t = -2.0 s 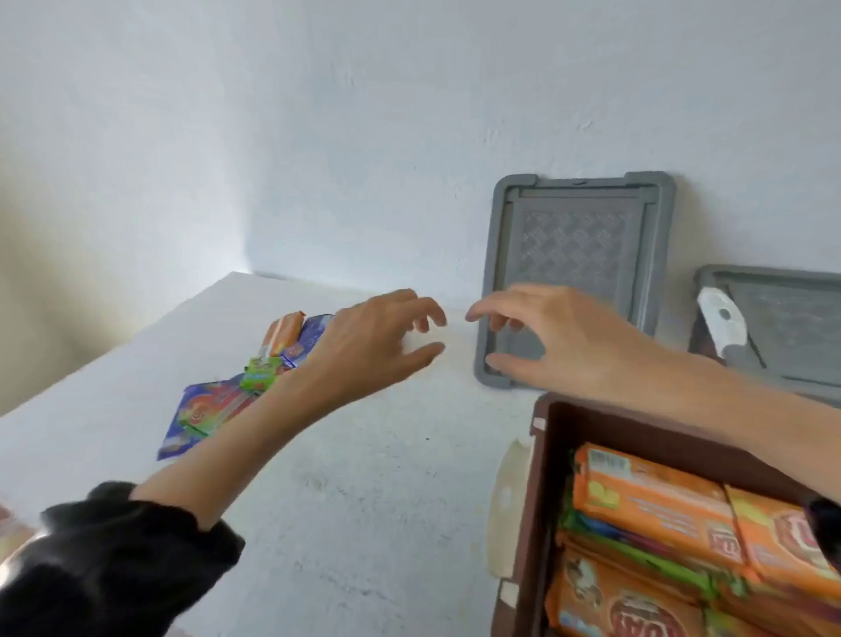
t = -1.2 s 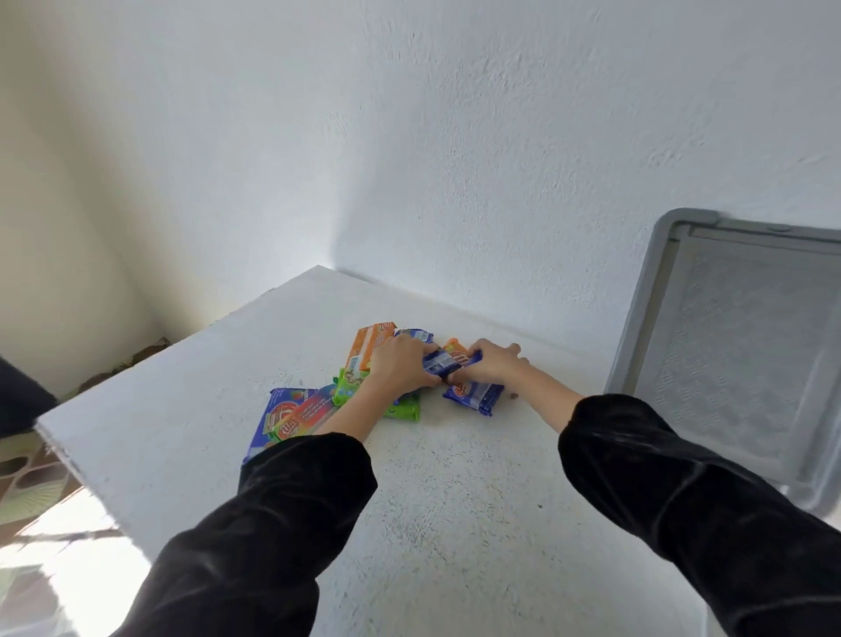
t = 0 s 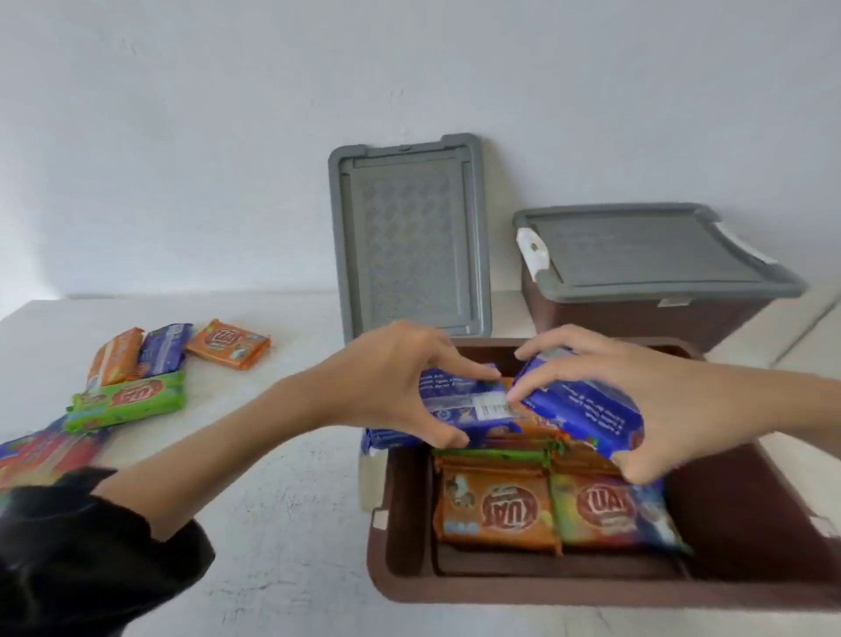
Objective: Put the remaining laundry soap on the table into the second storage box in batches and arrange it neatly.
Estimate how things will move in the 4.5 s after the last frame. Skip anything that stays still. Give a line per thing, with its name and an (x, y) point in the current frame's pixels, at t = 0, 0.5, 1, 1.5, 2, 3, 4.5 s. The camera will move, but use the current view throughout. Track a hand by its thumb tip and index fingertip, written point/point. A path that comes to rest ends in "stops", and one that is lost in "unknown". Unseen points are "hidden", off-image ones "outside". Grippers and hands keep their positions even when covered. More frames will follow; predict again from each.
blue soap packet: (444, 410) (502, 521) (506, 509) (483, 493) (483, 493) hidden hidden
blue soap packet: (581, 407) (614, 518) (610, 511) (620, 506) hidden hidden hidden
green soap packet: (126, 401) (126, 401) (126, 401) (126, 401) (126, 401) (153, 413) (511, 508)
orange soap packet: (229, 343) (229, 343) (229, 343) (229, 343) (229, 343) (264, 355) (601, 501)
left hand: (479, 443)/(506, 370) (508, 533)/(548, 471) (512, 525)/(537, 464) (545, 478)/(539, 461) (210, 322)/(213, 298) (171, 435)/(179, 384) (490, 605)/(503, 498)
right hand: (609, 483)/(504, 406) (657, 545)/(560, 538) (611, 552)/(546, 484) (555, 492)/(518, 453) (290, 321)/(262, 289) (231, 366)/(212, 339) (676, 579)/(568, 498)

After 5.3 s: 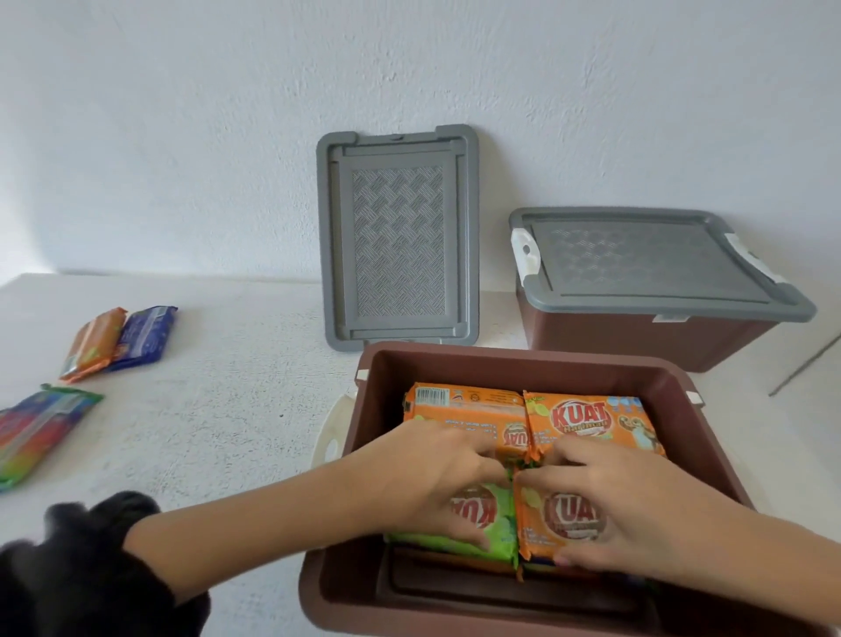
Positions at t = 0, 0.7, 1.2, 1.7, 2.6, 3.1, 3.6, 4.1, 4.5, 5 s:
green soap packet: (456, 520) hidden hidden hidden (449, 539) stops
orange soap packet: (578, 517) hidden hidden hidden (586, 550) stops
orange soap packet: (95, 343) (95, 343) (108, 339) (83, 340) (265, 267) (452, 476) (465, 514) (460, 519) stops
blue soap packet: (145, 336) (145, 336) (145, 335) (166, 328) (408, 264) (587, 501) (591, 520) (580, 491) stops
left hand: (497, 530)/(512, 470) (120, 315)/(119, 297) (126, 347)/(95, 322) (100, 351)/(80, 324) (289, 292)/(318, 230) (463, 513)/(525, 466) (472, 561)/(519, 488) (509, 489)/(519, 453) (226, 287)/(245, 270) outside
right hand: (534, 545)/(485, 459) (200, 321)/(178, 294) (122, 361)/(128, 320) (133, 349)/(147, 312) (378, 290)/(314, 207) (598, 557)/(506, 454) (577, 591)/(541, 497) (522, 512)/(495, 459) (293, 343)/(272, 322) (30, 393)/(6, 374)

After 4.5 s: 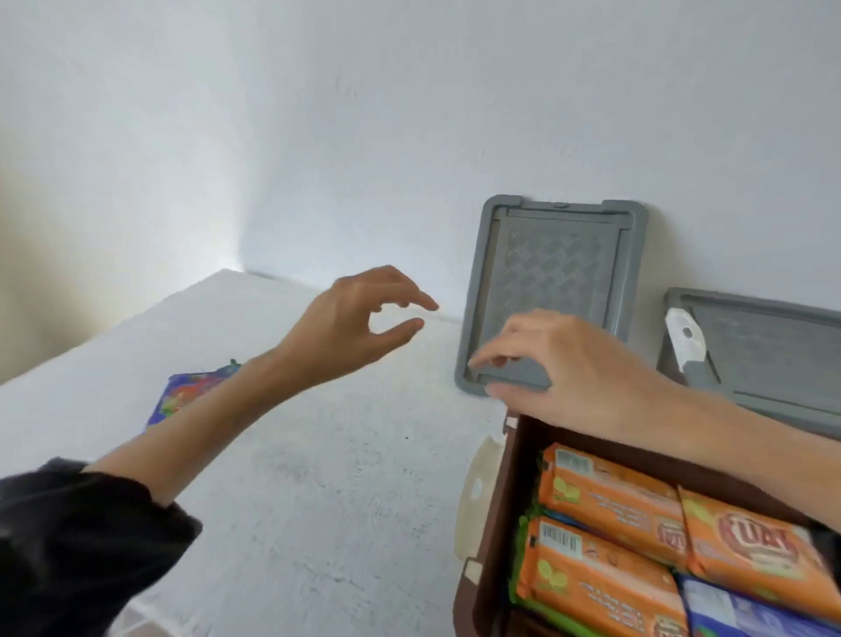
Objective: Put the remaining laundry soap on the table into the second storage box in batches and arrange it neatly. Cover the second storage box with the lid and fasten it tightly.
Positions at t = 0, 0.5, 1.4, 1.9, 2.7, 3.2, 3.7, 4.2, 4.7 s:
blue soap packet: (181, 395) (181, 395) (215, 407) (381, 333) (587, 577) (589, 580) (578, 557) stops
rainbow soap packet: (214, 381) (214, 381) (297, 394) (478, 328) outside outside outside stops
left hand: (426, 319)/(437, 306) (154, 383)/(152, 370) (219, 399)/(206, 379) (396, 344)/(414, 297) outside/(697, 609) outside/(700, 604) (709, 547)/(717, 517) (563, 300)/(550, 244) (542, 323)/(509, 244)
right hand: (476, 380)/(456, 357) (234, 366)/(221, 347) (297, 416)/(262, 380) (451, 362)/(432, 289) outside/(692, 548) outside/(668, 560) (718, 593)/(675, 493) (578, 322)/(594, 253) (568, 322)/(602, 247)

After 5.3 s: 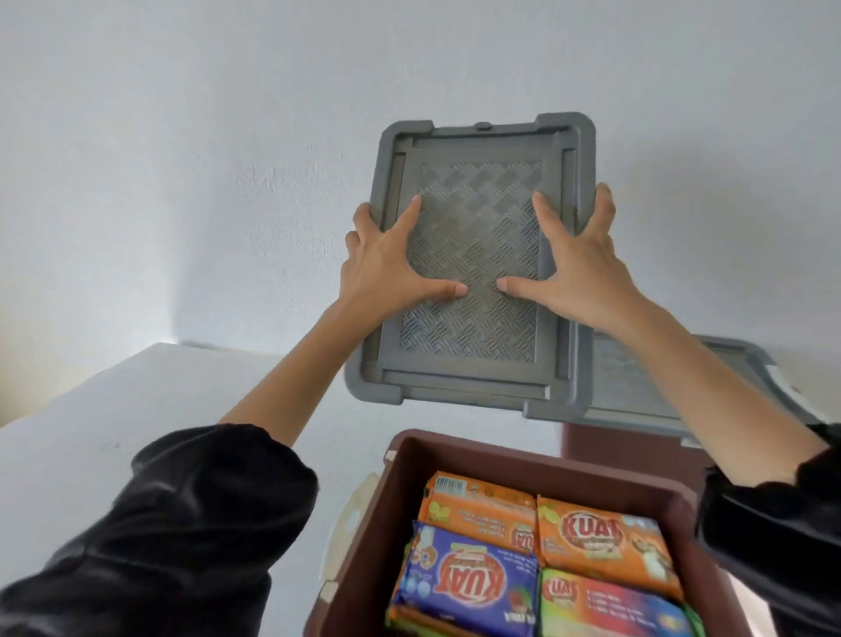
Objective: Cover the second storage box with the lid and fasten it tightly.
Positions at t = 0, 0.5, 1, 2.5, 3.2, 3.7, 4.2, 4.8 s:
gray plastic box lid: (474, 263) (514, 496) (519, 548) (537, 532) (532, 538) (531, 541) (516, 543) (430, 513)
brown storage box: (532, 552) (532, 552) (532, 552) (532, 552) (532, 552) (532, 552) (499, 594) (428, 575)
left hand: (468, 286)/(414, 189) (482, 512)/(452, 411) (487, 560)/(484, 476) (442, 548)/(412, 474) (436, 527)/(411, 450) (453, 555)/(408, 460) (411, 531)/(394, 468) (333, 511)/(324, 458)
right hand: (498, 281)/(539, 185) (524, 506)/(574, 421) (534, 566)/(583, 497) (617, 569)/(628, 508) (670, 598)/(650, 513) (601, 595)/(636, 516) (611, 623)/(664, 522) (502, 573)/(553, 474)

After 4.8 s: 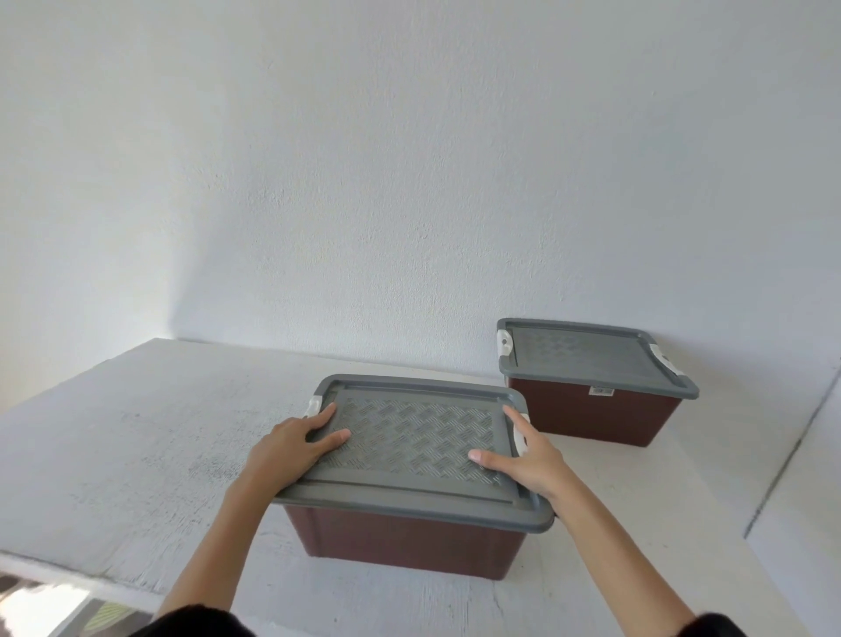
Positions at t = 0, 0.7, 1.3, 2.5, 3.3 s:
gray plastic box lid: (414, 440) (411, 434) (409, 424) (409, 340) (411, 335)
brown storage box: (407, 516) (401, 511) (396, 500) (399, 383) (402, 378)
left hand: (349, 425)/(337, 398) (364, 427)/(355, 399) (392, 434)/(388, 407) (400, 343)/(403, 333) (399, 340)/(403, 328)
right hand: (466, 452)/(500, 401) (453, 443)/(474, 413) (410, 432)/(416, 422) (412, 339)/(417, 338) (414, 338)/(416, 338)

